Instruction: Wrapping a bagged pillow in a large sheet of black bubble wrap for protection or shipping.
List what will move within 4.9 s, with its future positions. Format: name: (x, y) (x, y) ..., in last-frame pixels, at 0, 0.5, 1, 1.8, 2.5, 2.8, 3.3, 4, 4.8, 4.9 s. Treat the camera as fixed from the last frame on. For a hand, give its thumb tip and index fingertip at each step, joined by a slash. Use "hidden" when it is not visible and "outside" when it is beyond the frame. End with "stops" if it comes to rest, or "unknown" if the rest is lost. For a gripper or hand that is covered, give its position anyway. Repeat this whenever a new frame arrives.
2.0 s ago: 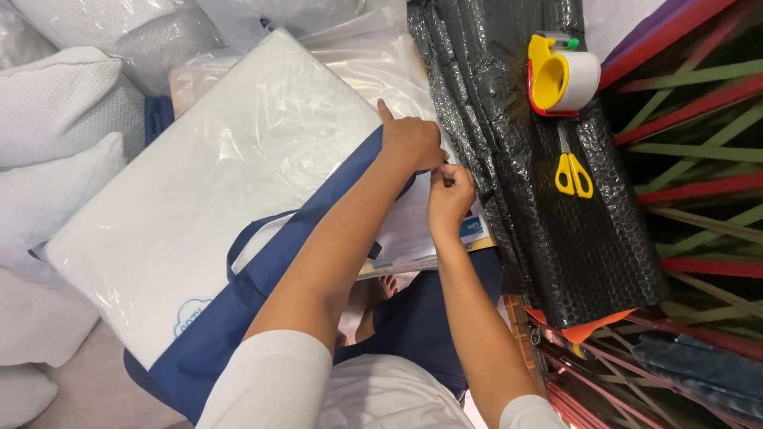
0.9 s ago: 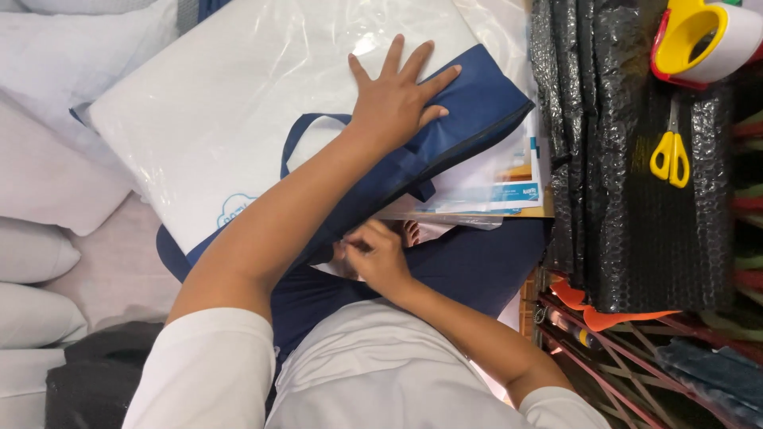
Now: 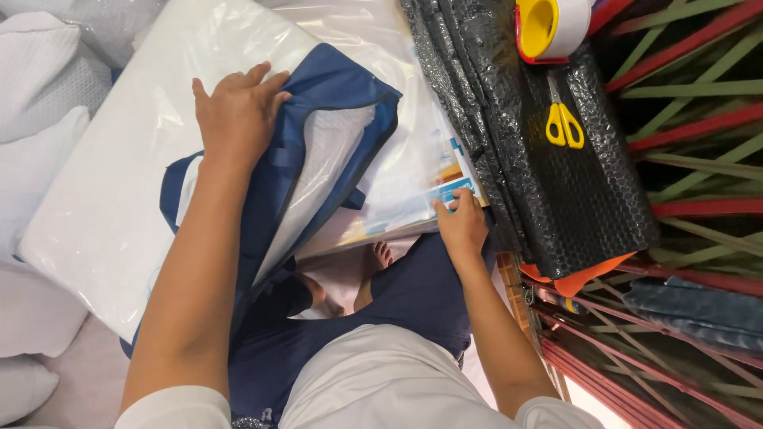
white pillow in clear and navy carry bag: (197, 173) (210, 184) (210, 184) (210, 184) (210, 184) (210, 184) (206, 200) (177, 214) (168, 220) (162, 224)
printed pillow flyer: (435, 185) (435, 185) (422, 168) (491, 145) (369, 231) (390, 217) (400, 240) (364, 229) (339, 216) (326, 219)
stack of clear plastic bags: (399, 155) (396, 147) (392, 129) (382, 129) (278, 101) stops
left hand: (290, 98)/(286, 77) (400, 230)/(401, 180) (374, 192)/(372, 154) (394, 217)/(367, 163) (344, 245)/(335, 220) (280, 245)/(242, 219) (207, 222)/(209, 221) (221, 308)/(218, 287) (284, 340)/(292, 315) (292, 347)/(300, 322)
right hand: (437, 204)/(454, 198) (414, 196)/(408, 185) (453, 196)/(483, 181) (581, 228)/(588, 225) (437, 238)/(434, 217) (429, 235)/(434, 218) (436, 251)/(439, 234) (409, 233)/(411, 218) (341, 249)/(352, 230) (340, 249)/(352, 229)

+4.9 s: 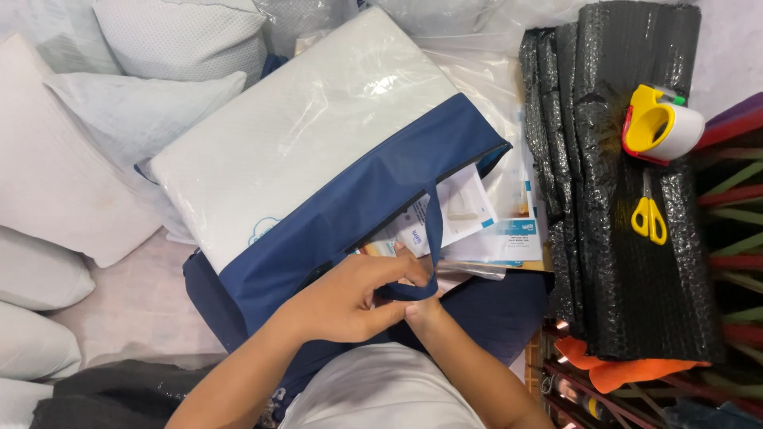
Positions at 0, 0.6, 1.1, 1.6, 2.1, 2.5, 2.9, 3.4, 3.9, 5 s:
white pillow in clear and navy carry bag: (331, 164) (341, 158) (340, 114) (337, 118) (336, 123) (333, 127) (320, 145) (311, 155) (331, 138) (328, 142)
printed pillow flyer: (439, 218) (453, 227) (462, 202) (412, 152) (428, 157) (339, 148) (305, 142) (309, 135) stops
left hand: (408, 307)/(423, 289) (370, 212)/(366, 208) (317, 123)/(315, 123) (320, 133)/(317, 133) (331, 143)/(325, 143) (345, 163)/(339, 157) (358, 189)/(348, 189) (355, 210)/(359, 184) (271, 188)/(282, 172) (325, 276)/(330, 237)
right hand: (422, 253)/(437, 240) (428, 265)/(449, 247) (410, 245)/(447, 225) (364, 205)/(412, 184) (349, 175)/(375, 164) (348, 180)/(346, 162) (373, 192)/(380, 177) (360, 216)/(359, 201) (337, 260)/(352, 239) (428, 210)/(423, 201)

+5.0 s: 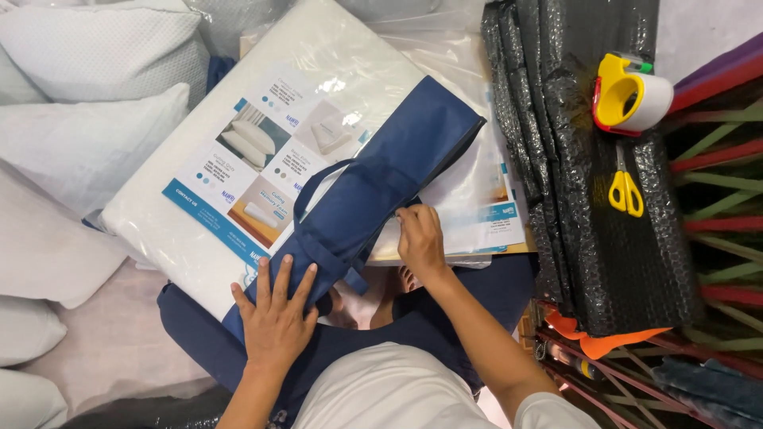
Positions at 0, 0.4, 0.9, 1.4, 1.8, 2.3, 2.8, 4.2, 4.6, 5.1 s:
white pillow in clear and navy carry bag: (292, 167) (297, 166) (304, 168) (306, 169) (300, 173) (307, 171) (291, 190) (330, 144) (335, 131) (358, 129)
left hand: (312, 304)/(310, 265) (313, 303)/(313, 263) (314, 301)/(313, 264) (315, 304)/(314, 265) (312, 307)/(314, 267) (313, 307)/(308, 271) (194, 261)/(180, 264) (230, 194)/(185, 164) (224, 192)/(180, 161) (212, 185)/(164, 156)
right hand: (404, 222)/(398, 213) (420, 191)/(415, 191) (418, 210)/(415, 210) (441, 184)/(439, 181) (466, 158)/(466, 153) (502, 130)/(499, 127) (444, 104)/(441, 113) (475, 184)/(504, 172) (469, 196)/(504, 181) (658, 141)/(718, 119)

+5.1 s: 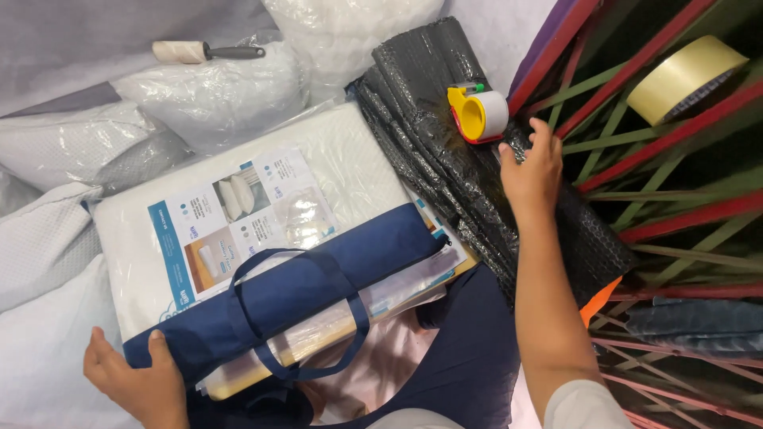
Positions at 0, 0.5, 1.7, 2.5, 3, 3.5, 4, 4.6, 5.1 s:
large black bubble wrap sheet: (489, 167) (489, 167) (492, 170) (194, 217) (227, 281) (243, 294) (240, 308) (266, 300) (258, 317)
yellow and red tape dispenser: (478, 114) (492, 111) (501, 109) (480, 134) (461, 149) (445, 154) stops
yellow-handled scissors: (514, 184) (521, 183) (554, 184) (546, 197) (512, 219) (471, 223) stops
left hand: (156, 337)/(100, 330) (354, 221)/(361, 198) (474, 160)/(475, 160) (187, 259)/(165, 259) (192, 318)/(171, 298) (194, 341)/(137, 337) (168, 376)/(163, 343) (201, 356)/(154, 349) (122, 404)/(82, 383)
right hand: (502, 152)/(528, 124) (495, 129)/(522, 119) (498, 136)/(530, 124) (485, 158)/(516, 143) (467, 170)/(487, 149) (295, 307)/(291, 273) (289, 316)/(288, 297) (338, 280)/(340, 279) (398, 240)/(395, 234)

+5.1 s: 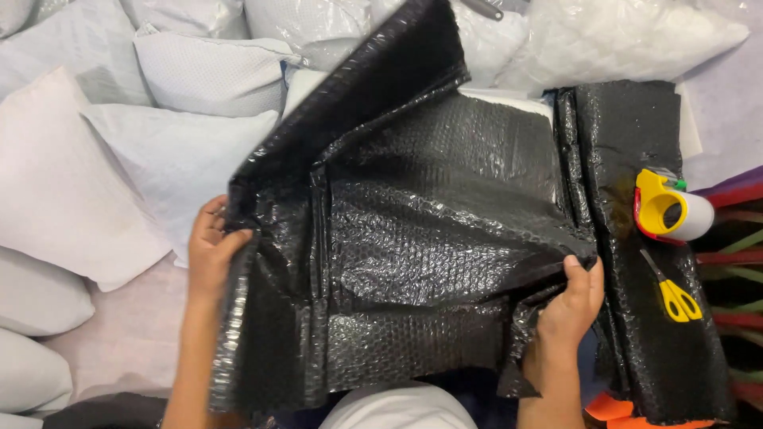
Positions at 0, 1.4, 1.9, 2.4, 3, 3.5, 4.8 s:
white pillow in clear and navy carry bag: (507, 100) (507, 100) (507, 100) (507, 100) (507, 100) (507, 100) (420, 129)
large black bubble wrap sheet: (387, 238) (338, 213) (378, 230) (410, 243) (416, 256) (419, 285) (412, 270)
left hand: (253, 237)/(234, 200) (94, 248)/(93, 230) unknown
right hand: (570, 256)/(568, 248) (584, 246)/(598, 228) unknown

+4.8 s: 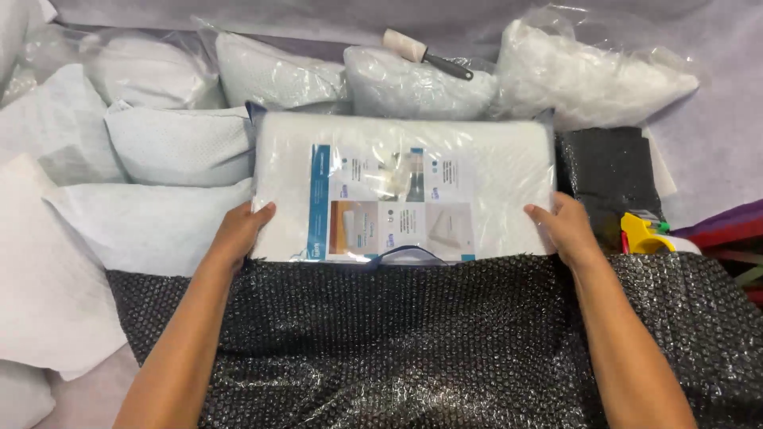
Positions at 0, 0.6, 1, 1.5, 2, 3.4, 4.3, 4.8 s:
white pillow in clear and navy carry bag: (403, 193) (389, 82) (385, 98) (385, 98) (394, 95) (393, 72) (378, 93) (378, 93)
large black bubble wrap sheet: (411, 346) (411, 346) (411, 346) (400, 337) (396, 289) (394, 253) (398, 269) (428, 305)
left hand: (275, 204)/(266, 208) (258, 119)/(229, 103) (245, 172)/(226, 155) (215, 273)/(226, 244) (234, 134)/(209, 124) (254, 134)/(221, 98) (218, 247)/(181, 201) (238, 389)/(226, 356)
right hand: (526, 207)/(536, 206) (517, 106)/(551, 96) (522, 172)/(542, 155) (543, 239)/(538, 200) (539, 128)/(578, 125) (524, 104)/(532, 113) (616, 272)/(694, 254) unknown

